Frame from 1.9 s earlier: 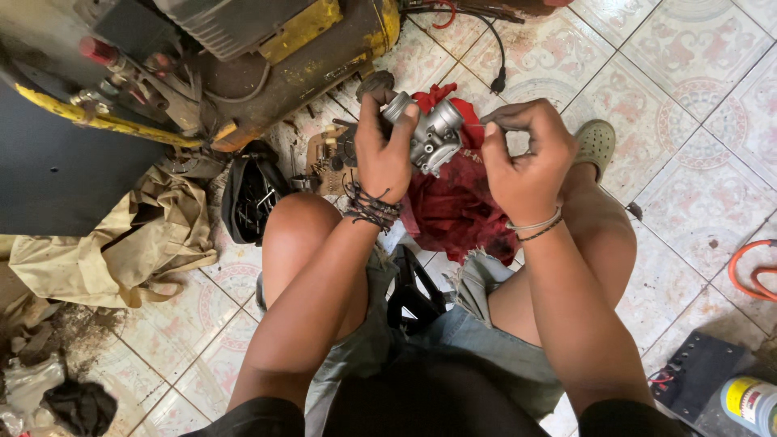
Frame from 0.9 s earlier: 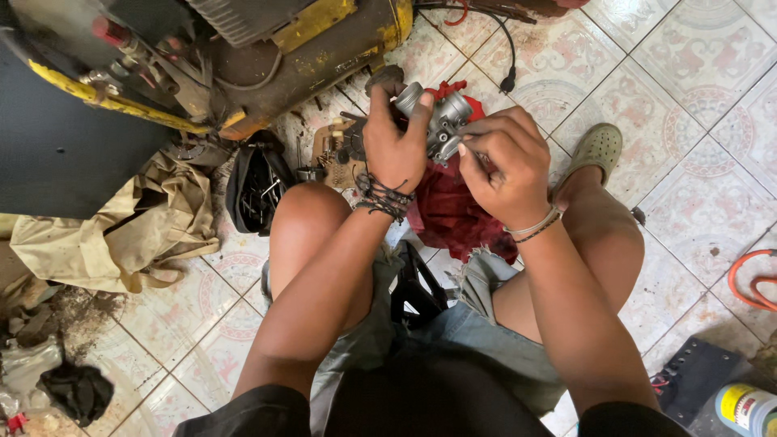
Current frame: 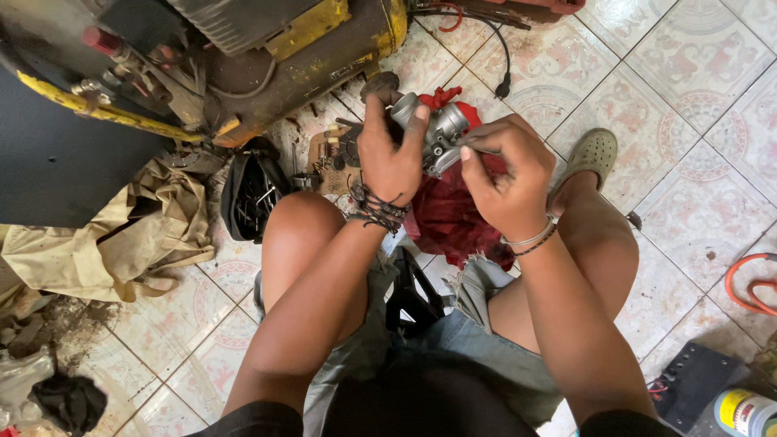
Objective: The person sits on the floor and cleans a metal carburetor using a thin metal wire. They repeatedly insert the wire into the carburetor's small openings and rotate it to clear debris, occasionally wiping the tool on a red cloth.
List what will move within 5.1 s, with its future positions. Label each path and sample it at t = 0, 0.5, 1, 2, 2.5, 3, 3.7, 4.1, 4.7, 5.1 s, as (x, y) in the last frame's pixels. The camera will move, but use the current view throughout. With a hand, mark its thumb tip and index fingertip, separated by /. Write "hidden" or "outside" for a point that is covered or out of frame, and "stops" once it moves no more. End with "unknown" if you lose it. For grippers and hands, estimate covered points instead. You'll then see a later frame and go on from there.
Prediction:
thin metal wire: (470, 141) (466, 150) (467, 150) (462, 151) (466, 150) (497, 139) (480, 139) (465, 147) stops
left hand: (420, 107)/(403, 101) (435, 114)/(413, 107) (429, 113)/(406, 102) (433, 112)/(410, 107) (430, 112)/(407, 107) (410, 93)/(394, 92) (412, 94)/(398, 97) (420, 102)/(397, 97) (422, 102)/(407, 98) (426, 109)/(409, 104)
right hand: (465, 139)/(471, 148) (460, 149)/(465, 155) (461, 150)/(468, 160) (459, 152)/(465, 159) (460, 150)/(465, 156) (492, 138)/(496, 140) (476, 139)/(480, 147) (463, 145)/(464, 150) (463, 149)/(465, 156) (464, 149)/(465, 156)

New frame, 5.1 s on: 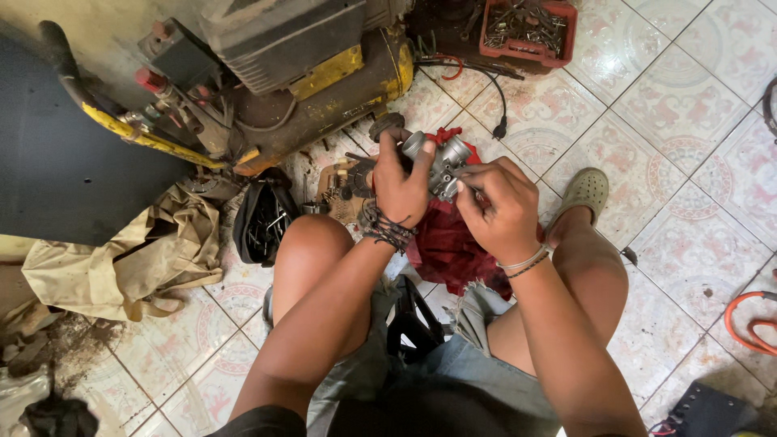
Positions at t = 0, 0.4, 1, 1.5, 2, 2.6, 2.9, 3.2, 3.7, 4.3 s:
silver metal carburetor: (442, 165) (439, 163) (433, 170) (425, 177) (429, 176) (422, 179) (428, 184) (430, 184) stops
thin metal wire: (463, 177) (494, 172) (502, 169) (475, 188) (496, 182) (495, 190) stops
left hand: (428, 142)/(413, 139) (419, 137)/(408, 133) (405, 145)/(405, 133) (407, 152)/(412, 137) (409, 150)/(413, 140) (403, 144)/(410, 144) (412, 148)/(418, 151) (417, 146)/(421, 151) (420, 147)/(424, 154) (424, 147)/(429, 156)
right hand: (461, 176)/(462, 183) (495, 166)/(499, 171) (499, 167)/(504, 167) (472, 182)/(477, 190) (494, 177)/(500, 183) (490, 183)/(496, 192) (490, 175)/(495, 183) stops

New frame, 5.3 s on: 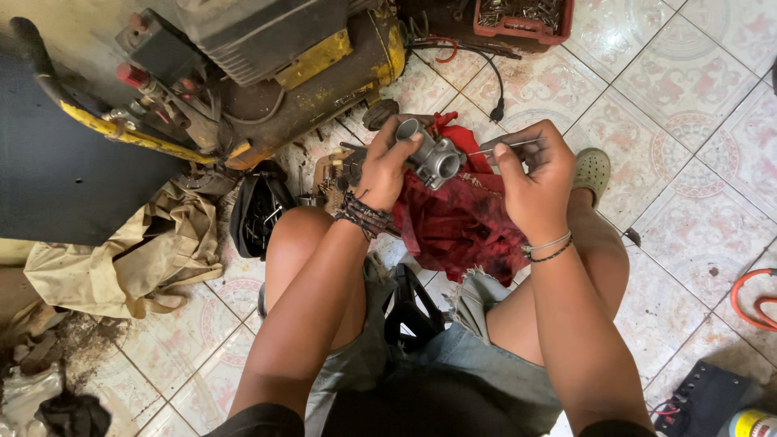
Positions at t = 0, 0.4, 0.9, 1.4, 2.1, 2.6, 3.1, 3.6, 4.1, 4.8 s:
silver metal carburetor: (431, 155) (414, 170) (415, 172) (417, 174) (416, 173) (417, 175) (414, 171) (426, 153) (420, 154) (418, 153)
thin metal wire: (505, 146) (471, 168) (471, 171) (469, 168) (465, 172) (463, 170) (469, 155) (490, 148) (456, 163) (447, 172)
left hand: (410, 139)/(416, 128) (418, 139)/(411, 139) (420, 144)/(413, 145) (423, 152)/(418, 148) (418, 154)/(414, 150) (421, 157)/(418, 152) (406, 153)/(405, 148) (421, 117)/(399, 127) (427, 126)/(416, 109) (416, 126)/(411, 107)
right hand: (504, 146)/(508, 145) (465, 166)/(471, 167) (468, 167)/(471, 169) (468, 163)/(472, 164) (455, 171)/(460, 173) (458, 167)/(462, 171) (478, 149)/(480, 150) (485, 143)/(491, 145) (452, 160)/(457, 164) (443, 171)/(445, 174)

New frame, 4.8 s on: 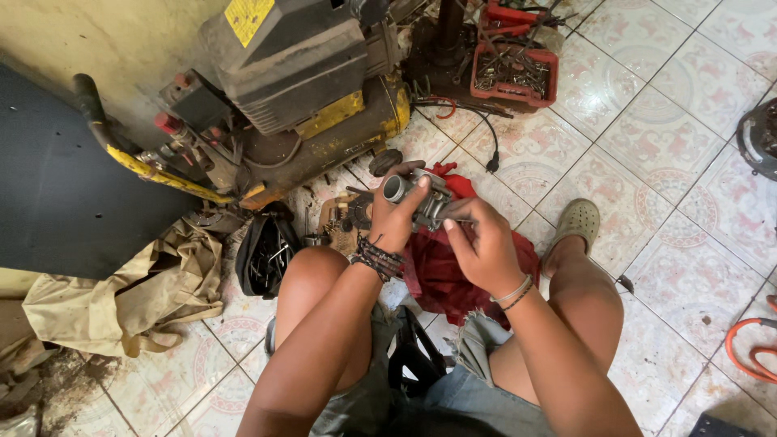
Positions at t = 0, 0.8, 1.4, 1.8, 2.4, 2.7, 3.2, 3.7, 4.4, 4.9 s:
thin metal wire: (453, 218) (455, 219) (466, 213) (463, 212) (453, 217) (448, 212) (444, 220) (476, 205) (482, 209) (493, 211)
left hand: (425, 177)/(420, 159) (437, 186)/(430, 166) (433, 181)/(432, 166) (432, 180)/(433, 167) (428, 180)/(425, 166) (427, 179)/(421, 166) (422, 174)/(411, 165) (421, 177)/(412, 165) (413, 184)/(425, 164) (412, 182)/(415, 175)
right hand: (449, 217)/(451, 219) (449, 214)/(452, 220) (461, 206)/(462, 210) (458, 208)/(459, 211) (449, 213)/(440, 210) (451, 208)/(438, 202) (439, 216)/(428, 211) (471, 206)/(465, 195) (480, 201)/(472, 195) (491, 204)/(485, 199)

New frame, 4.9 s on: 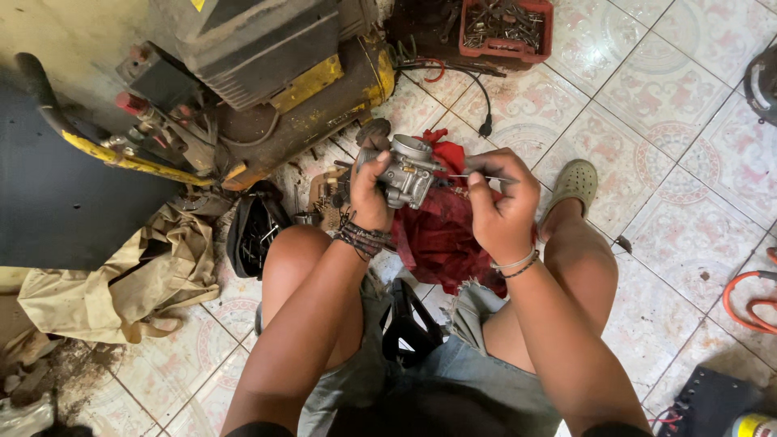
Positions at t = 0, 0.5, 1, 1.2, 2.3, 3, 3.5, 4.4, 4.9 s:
silver metal carburetor: (406, 172) (416, 185) (417, 189) (421, 190) (422, 188) (427, 189) (436, 195) (443, 201) (451, 212)
thin metal wire: (478, 177) (478, 185) (476, 179) (490, 178) (464, 179) (449, 185) (466, 180) (472, 187) (468, 182)
left hand: (391, 151)/(395, 143) (399, 160)/(409, 159) (403, 163)/(408, 160) (422, 173)/(414, 166) (437, 168)/(411, 163) (443, 204)/(415, 173) (460, 205)/(432, 170) (467, 202)/(437, 182) (469, 214)/(450, 187)
right hand: (476, 170)/(470, 164) (469, 178)/(464, 176) (470, 176)/(465, 169) (486, 176)/(481, 169) (457, 171)/(449, 167) (447, 180)/(430, 175) (459, 174)/(447, 169) (462, 182)/(449, 175) (463, 181)/(454, 175)

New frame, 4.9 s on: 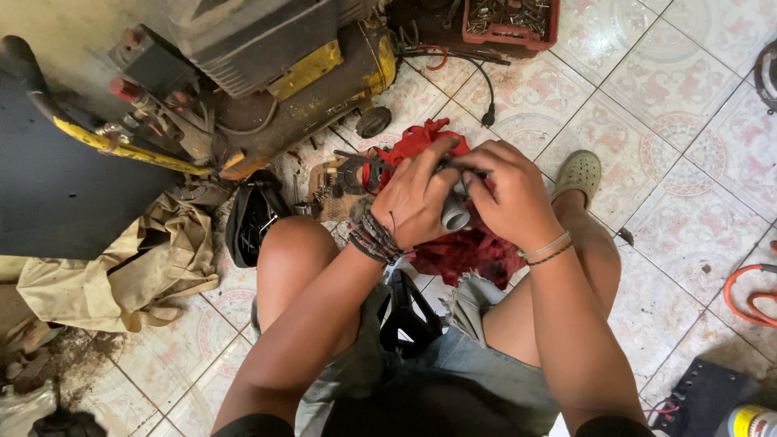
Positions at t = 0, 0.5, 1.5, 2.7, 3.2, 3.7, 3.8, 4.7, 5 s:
silver metal carburetor: (453, 203) (461, 209) stops
thin metal wire: (471, 172) (480, 166) (489, 155) (488, 156) (477, 172) (477, 171) (484, 159) stops
left hand: (471, 205)/(453, 177) (482, 224)/(463, 184) (486, 236)/(460, 188) (486, 235)/(460, 188) (481, 225)/(464, 196) (481, 236)/(469, 196) (484, 235)/(470, 194) (470, 238)/(471, 183) (470, 235)/(474, 177)
right hand: (466, 171)/(456, 164) (473, 168)/(466, 162) (484, 156)/(475, 149) (483, 156)/(473, 152) (470, 174)/(472, 165) (468, 176)/(469, 168) (477, 166)/(475, 157) (470, 176)/(465, 172) (476, 164)/(468, 157)

